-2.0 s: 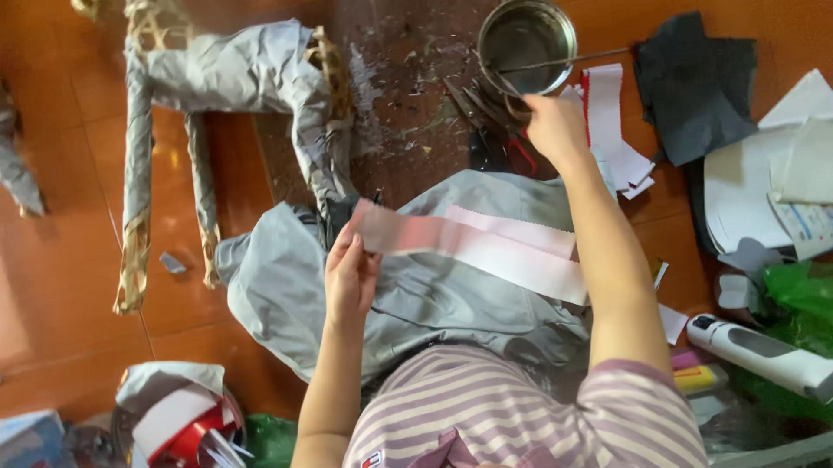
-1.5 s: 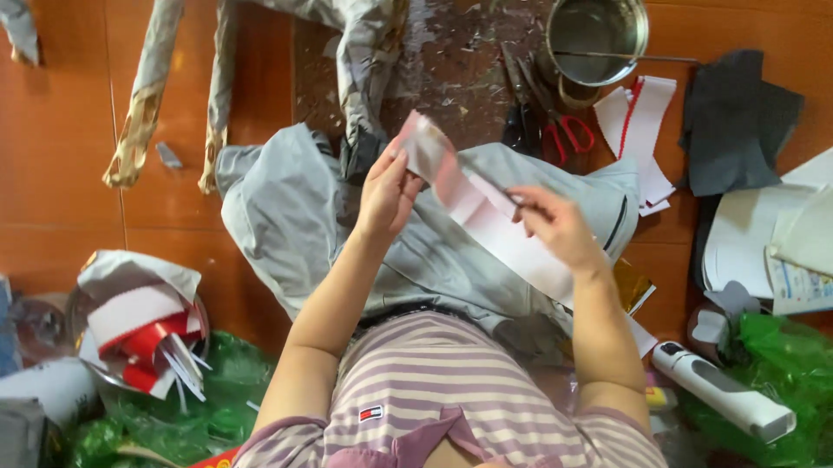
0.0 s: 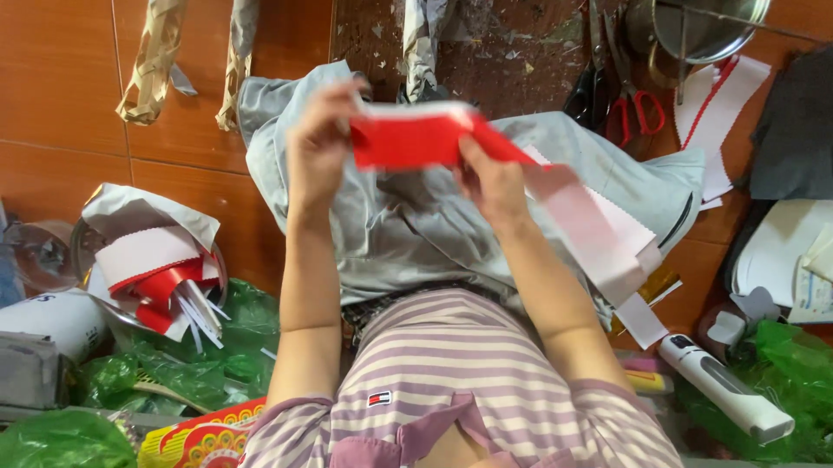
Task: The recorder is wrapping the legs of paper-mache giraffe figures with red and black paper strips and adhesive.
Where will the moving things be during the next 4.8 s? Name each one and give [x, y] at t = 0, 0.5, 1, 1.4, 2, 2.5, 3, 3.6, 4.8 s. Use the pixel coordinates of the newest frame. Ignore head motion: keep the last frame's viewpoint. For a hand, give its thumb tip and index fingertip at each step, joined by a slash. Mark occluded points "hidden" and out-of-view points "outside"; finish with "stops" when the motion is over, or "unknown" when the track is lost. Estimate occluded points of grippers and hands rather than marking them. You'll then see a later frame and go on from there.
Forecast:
gray paper-covered woven giraffe figure: [422, 32] [420, 38] [426, 39] [426, 45] [432, 40] [434, 39] [425, 37] [424, 1] [419, 1]
red paper strip with white backing: [475, 137] [502, 128] [496, 136] [496, 133] [503, 134] [509, 131] [512, 102] [517, 63] [589, 48]
left hand: [353, 146]/[360, 116] [406, 107]/[393, 87] [425, 114]/[411, 94] [446, 131]/[428, 101] [438, 151]/[431, 95] [441, 147]/[443, 101] [437, 115]/[435, 112] [414, 97]/[426, 83] [521, 97]/[562, 45]
right hand: [465, 140]/[455, 142] [458, 122]/[457, 129] [442, 125]/[441, 131] [445, 122]/[444, 122] [456, 115]/[444, 108] [463, 104]/[452, 104] [484, 100]/[498, 70] [422, 100]/[450, 61] [449, 97]/[467, 80]

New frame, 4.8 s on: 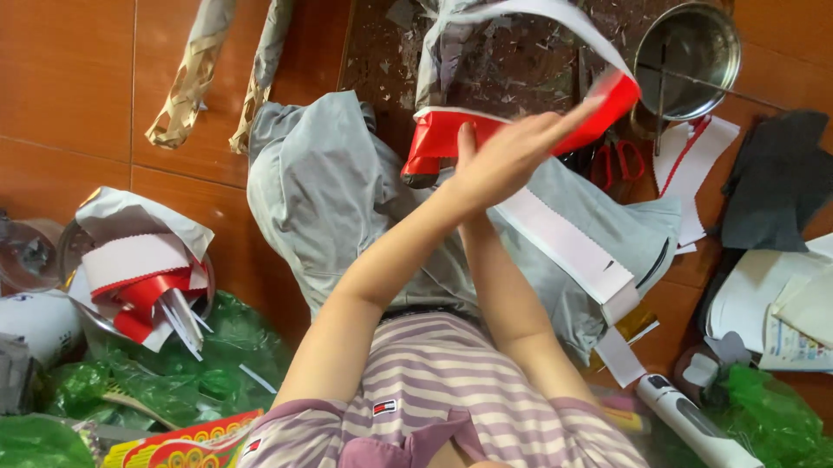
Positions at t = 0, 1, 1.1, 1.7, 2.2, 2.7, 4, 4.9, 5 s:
gray paper-covered woven giraffe figure: [449, 45] [455, 45] [460, 44] [460, 46] [456, 36] [458, 31] [465, 18] stops
red paper strip with white backing: [605, 104] [504, 134] [505, 135] [503, 113] [363, 71] [487, 105] [427, 114] [452, 93] [456, 93]
left hand: [540, 143]/[583, 102] [452, 145]/[445, 134] [453, 145]/[440, 125] [447, 156]/[413, 100] [357, 43]/[262, 14] [541, 138]/[570, 73] [450, 138]/[403, 81] [442, 90]/[418, 53] [449, 100]/[426, 66]
right hand: [468, 132]/[485, 118] [471, 147]/[456, 159] [479, 148]/[466, 164] [435, 110]/[427, 102] [423, 107]/[422, 95] [470, 103]/[482, 76] [432, 77]/[422, 74] [472, 86]/[456, 82] [478, 90]/[478, 78]

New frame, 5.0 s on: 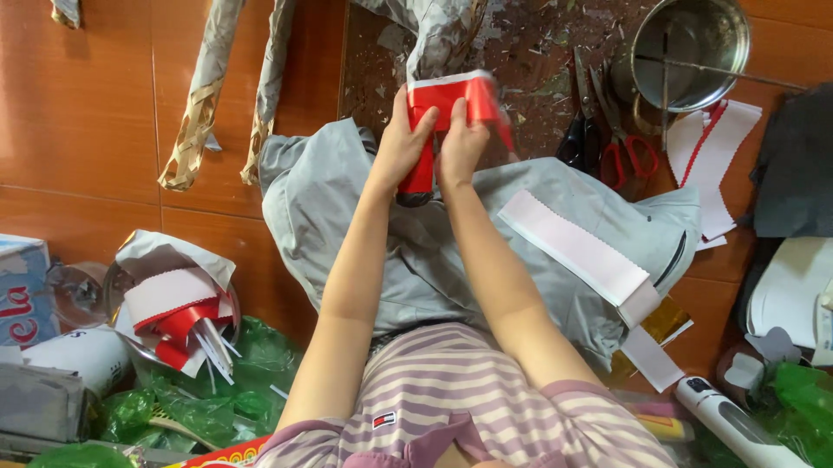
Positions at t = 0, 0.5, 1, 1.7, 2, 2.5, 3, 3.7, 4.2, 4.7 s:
gray paper-covered woven giraffe figure: [440, 29] [438, 24] outside outside outside outside outside outside outside outside
red paper strip with white backing: [440, 104] [438, 103] [423, 114] [444, 74] [439, 67] [436, 69] [427, 78] [426, 80] [431, 83] [433, 114]
left hand: [432, 112]/[408, 81] [437, 118]/[399, 81] [442, 140]/[390, 74] [466, 62]/outside [445, 80]/[407, 41] [446, 83]/[413, 43] [444, 81]/[407, 47] [442, 87]/[418, 48] [452, 98]/[418, 52] [460, 140]/[439, 92]
right hand: [461, 99]/[461, 87] [475, 109]/[466, 107] [416, 69]/[413, 77] [463, 64]/[452, 55] [468, 59]/[458, 62] [469, 54]/[457, 52] [453, 69]/[473, 39] [447, 44]/[464, 33] [462, 38]/[451, 43] [429, 32]/outside

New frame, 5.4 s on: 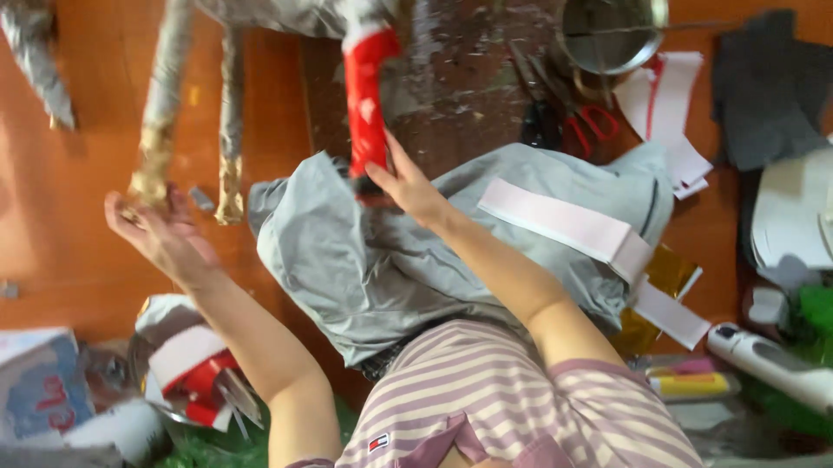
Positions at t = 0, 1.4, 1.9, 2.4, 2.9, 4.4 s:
gray paper-covered woven giraffe figure: [299, 13] outside outside stops
red paper strip with white backing: [367, 110] outside outside stops
black paper piece: [761, 91] [761, 91] outside [456, 170] [462, 203] [375, 163]
left hand: [141, 204]/[116, 194] [327, 178]/[316, 167] [373, 212]/[367, 192] [451, 230]/[437, 172] [419, 191]/[421, 179] [358, 166]/[398, 155]
right hand: [366, 166]/[369, 124] [707, 33]/[720, 10] [787, 25]/[814, 13] [440, 190]/[439, 182] [462, 168]/[447, 159] [403, 176]/[398, 169]

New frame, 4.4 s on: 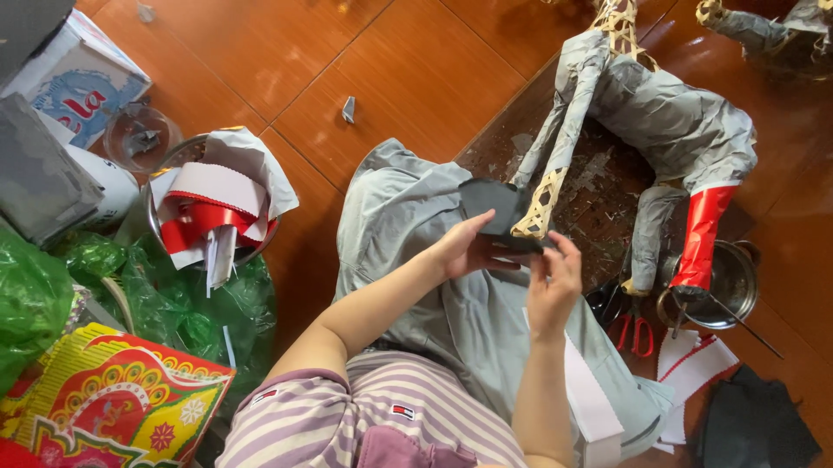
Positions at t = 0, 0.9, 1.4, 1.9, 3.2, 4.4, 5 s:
black paper piece: [497, 218] [520, 223] [515, 227] [516, 237] stops
left hand: [491, 210]/[519, 232] [516, 225]/[519, 222] [516, 221]/[512, 216] [533, 218]/[519, 198] [540, 224]/[536, 226] [544, 225]/[541, 229] [541, 231]/[544, 222]
right hand: [532, 255]/[536, 248] [548, 221]/[557, 224] [542, 223]/[548, 224] [531, 220]/[534, 218] [539, 235]/[543, 236] [539, 202]/[543, 204] [540, 316]/[560, 296]

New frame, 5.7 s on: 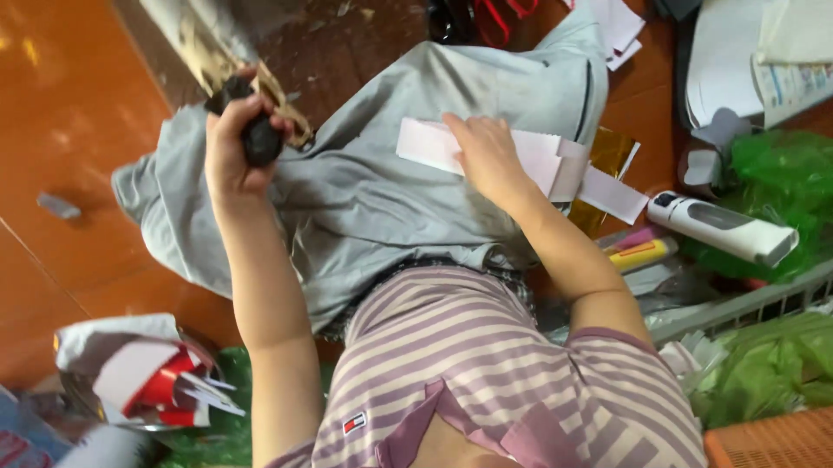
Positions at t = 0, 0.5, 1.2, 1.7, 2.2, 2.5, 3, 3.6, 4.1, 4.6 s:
gray paper-covered woven giraffe figure: [208, 45] outside outside [45, 63] outside outside outside outside outside outside
red paper strip with white backing: [501, 153] outside [522, 19] [428, 99] [297, 91] [290, 94] [302, 92] [289, 120] [290, 123] [297, 91]
black paper piece: [254, 127] [259, 139] [295, 154] [293, 141] [291, 160] [291, 160] [291, 160] hidden hidden [302, 155]
left hand: [253, 102]/[253, 73] [261, 130]/[255, 95] [308, 138]/[302, 104] [292, 89]/[309, 74] [235, 156]/[271, 128] [267, 135]/[276, 127] [289, 131]/[295, 132] [304, 128]/[291, 113] [309, 128]/[293, 115] [290, 118]/[284, 102]
right hand: [458, 162]/[448, 125] outside outside [369, 51]/[335, 14] [303, 141]/[269, 138] [327, 142]/[307, 122] [326, 100]/[323, 76] [323, 109]/[318, 79] [308, 104]/[302, 93] [277, 86]/[277, 101]

